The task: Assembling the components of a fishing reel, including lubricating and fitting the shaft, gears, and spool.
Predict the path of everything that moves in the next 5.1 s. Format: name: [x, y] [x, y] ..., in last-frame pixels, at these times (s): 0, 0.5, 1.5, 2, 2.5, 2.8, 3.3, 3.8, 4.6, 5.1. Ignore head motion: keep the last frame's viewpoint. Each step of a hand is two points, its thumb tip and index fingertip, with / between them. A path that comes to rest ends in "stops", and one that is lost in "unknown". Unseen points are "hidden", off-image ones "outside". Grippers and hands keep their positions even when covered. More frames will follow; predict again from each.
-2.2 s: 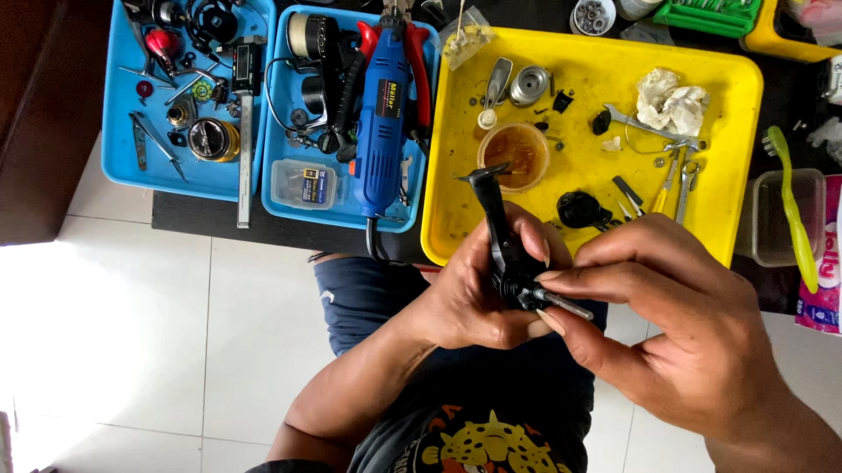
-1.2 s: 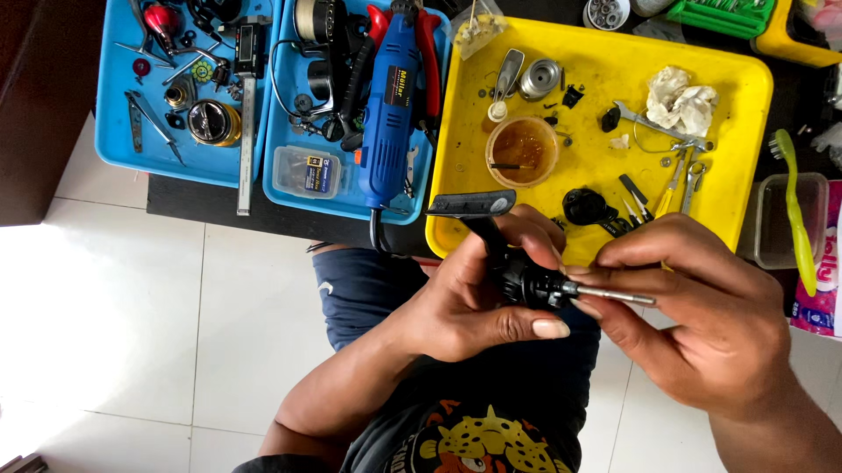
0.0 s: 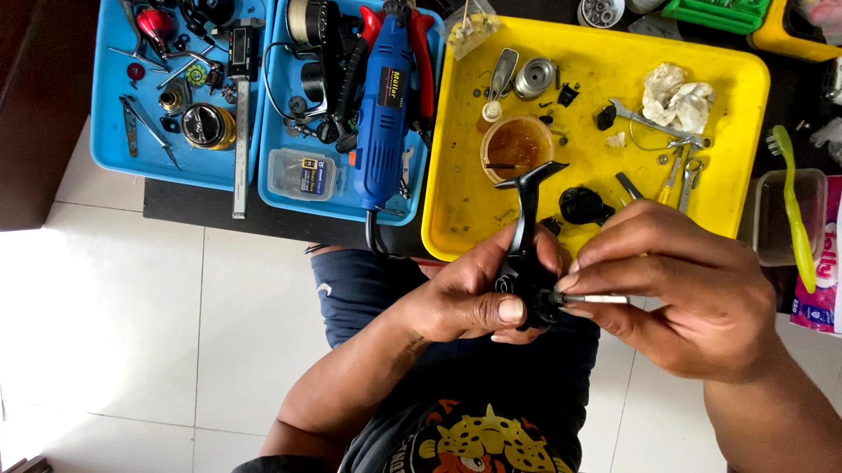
black fishing reel body with metal shaft: [525, 277] [519, 278] [510, 265] [507, 218] [515, 234] [529, 237] [526, 232] [522, 225] [509, 218] [507, 219]
black reel rotor: [581, 205] [581, 205] [581, 205] [581, 205] [605, 195] [691, 222] [599, 225] [567, 224] [537, 221] [528, 227]
left hand: [520, 312]/[548, 274] [510, 306]/[537, 273] [529, 312]/[528, 258] [487, 196]/[512, 194] [501, 206]/[524, 207] [518, 220]/[539, 207] [527, 217]/[532, 187] [524, 224]/[524, 192] [514, 204]/[530, 165] [506, 192]/[529, 155]
right hand: [584, 308]/[570, 277] [560, 314]/[561, 296] [563, 299]/[555, 279] [611, 207]/[636, 153] [593, 215]/[602, 185] [692, 266]/[675, 185] [594, 264]/[591, 192] [555, 267]/[560, 223] [527, 263]/[553, 236] [521, 250]/[528, 202]

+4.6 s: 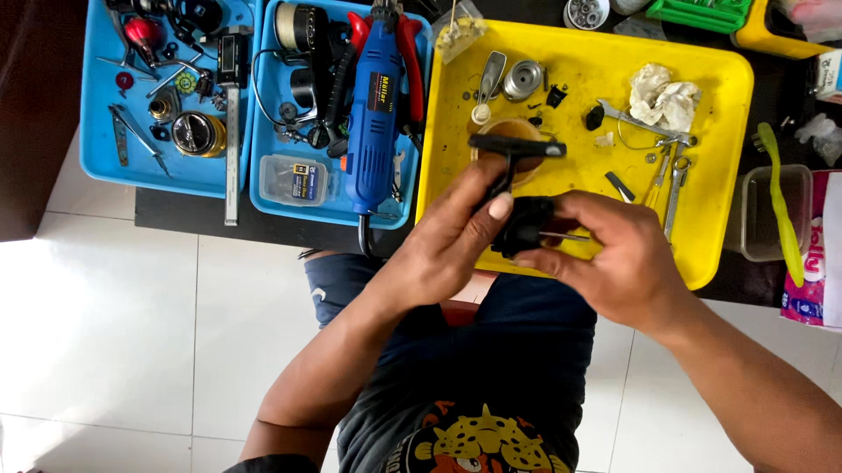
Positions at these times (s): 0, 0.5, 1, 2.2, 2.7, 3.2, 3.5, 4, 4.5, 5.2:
black fishing reel body with metal shaft: [501, 221] [499, 222] [499, 209] [515, 229] [494, 236] [499, 234] [496, 231] [499, 222] [499, 208] [503, 204]
black reel rotor: [528, 223] [518, 230] [526, 216] [539, 240] [505, 256] [515, 252] [517, 247] [524, 236] [523, 221] [525, 220]
left hand: [505, 207]/[521, 168] [498, 195]/[519, 158] [501, 179]/[525, 142] [512, 213]/[537, 168] [482, 191]/[529, 189] [498, 195]/[519, 204] [496, 185]/[520, 197] [479, 186]/[501, 186] [477, 182]/[504, 191] [490, 185]/[500, 195]
right hand: [520, 265]/[546, 237] [514, 252]/[520, 205] [569, 213]/[570, 248] [547, 260]/[558, 251] [514, 332]/[532, 213] [557, 309]/[558, 192] [602, 289]/[600, 240] [514, 307]/[542, 267] [545, 255]/[568, 207] [529, 255]/[553, 213]

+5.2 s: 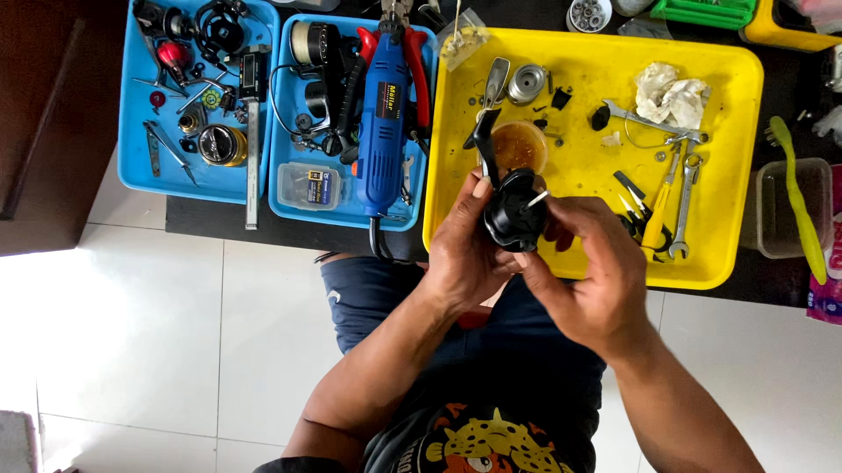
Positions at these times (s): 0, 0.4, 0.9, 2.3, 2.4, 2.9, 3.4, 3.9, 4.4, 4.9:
black fishing reel body with metal shaft: [500, 200] [498, 230] [495, 228] [499, 225] [502, 218] [501, 220] [497, 209] [491, 196] [500, 200] [502, 202]
black reel rotor: [517, 213] [519, 243] [511, 243] [519, 234] [525, 229] [521, 234] [587, 214] [582, 210] [588, 187] [586, 188]
left hand: [486, 182]/[498, 192] [492, 201]/[510, 199] [492, 202]/[495, 199] [494, 203]/[496, 180] [497, 218]/[498, 185] [502, 215]/[507, 192] [490, 182]/[491, 182] [508, 208]/[488, 178] [548, 215]/[515, 165] [548, 209]/[512, 176]
right hand: [524, 248]/[546, 206] [522, 287]/[525, 212] [514, 266]/[524, 220] [526, 253]/[519, 213] [512, 257]/[523, 237] [517, 248]/[523, 214] [580, 251]/[600, 219] [579, 248]/[599, 211] [595, 220]/[592, 184] [593, 221]/[591, 184]

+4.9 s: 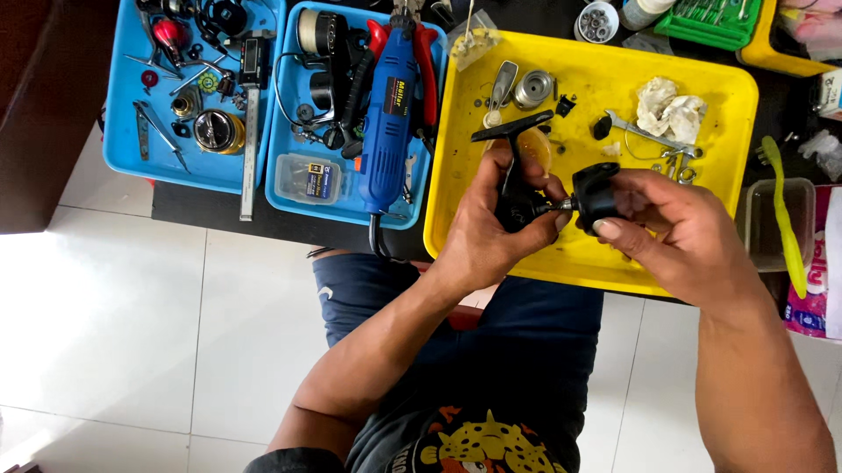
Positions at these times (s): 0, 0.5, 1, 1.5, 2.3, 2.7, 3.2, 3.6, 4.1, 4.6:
black fishing reel body with metal shaft: [517, 206] [512, 203] [477, 191] [509, 222] [538, 249] [542, 258] [549, 269] [551, 275] [548, 273] [531, 254]
black reel rotor: [596, 197] [645, 183] [583, 181] [591, 181] stops
left hand: [562, 216]/[528, 181] [552, 219]/[525, 184] [488, 215]/[484, 166] [511, 248]/[516, 193] [523, 254]/[553, 213] [529, 280]/[561, 224] [564, 306]/[568, 249] [557, 300]/[566, 248] [558, 296]/[558, 248] [547, 282]/[550, 233]
right hand: [602, 230]/[600, 193] [647, 216]/[643, 176] [578, 197]/[598, 165] [566, 264]/[574, 218] [568, 268]/[576, 249] [578, 277]/[579, 260] [600, 289]/[604, 269] [594, 298]/[595, 273] [581, 298]/[590, 274] [577, 291]/[573, 272]

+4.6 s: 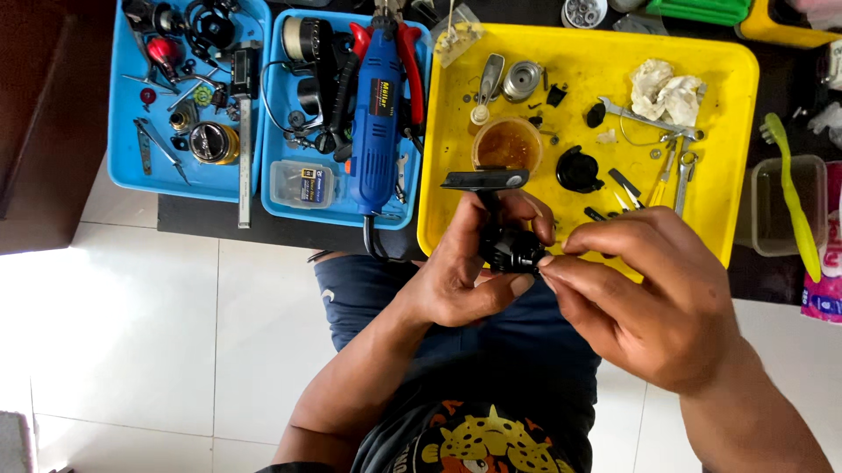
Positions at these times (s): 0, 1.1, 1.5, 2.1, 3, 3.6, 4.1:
black fishing reel body with metal shaft: [508, 247] [511, 233] [513, 233] [517, 259] [520, 282] [547, 283] [554, 298]
left hand: [525, 274]/[525, 224] [540, 258]/[521, 209] [539, 257]/[527, 213] [515, 293]/[533, 200] [507, 322]/[547, 219] [549, 325]/[569, 207] [562, 344]/[574, 228]
right hand: [554, 282]/[550, 263] [587, 233]/[599, 220] [568, 243]/[574, 224] [568, 281]/[554, 243] [568, 310]/[565, 287] [590, 321]/[589, 289] [596, 335]/[593, 299]

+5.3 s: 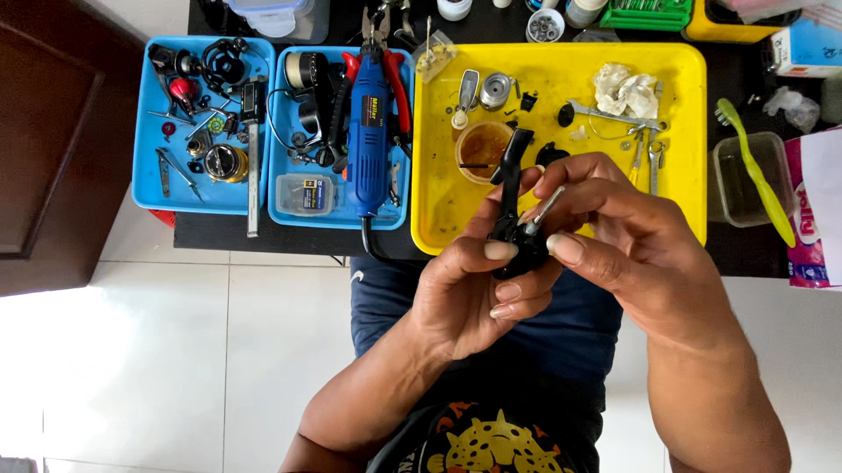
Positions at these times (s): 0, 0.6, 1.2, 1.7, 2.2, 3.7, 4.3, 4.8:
black fishing reel body with metal shaft: [517, 243] [514, 234] [502, 241] [485, 233] [449, 208] [454, 199] [453, 202] [446, 201]
left hand: [508, 255]/[534, 176] [505, 238]/[522, 166] [503, 255]/[512, 170] [496, 266]/[496, 156] [472, 234]/[457, 182] [484, 207]/[458, 184] [487, 210]/[457, 182] [480, 212]/[453, 190]
right hand: [561, 246]/[544, 225] [551, 234]/[530, 214] [533, 241]/[528, 227] [523, 258]/[509, 226] [576, 170]/[578, 151] [511, 230]/[498, 212] [518, 234]/[501, 213] [542, 220]/[535, 195]

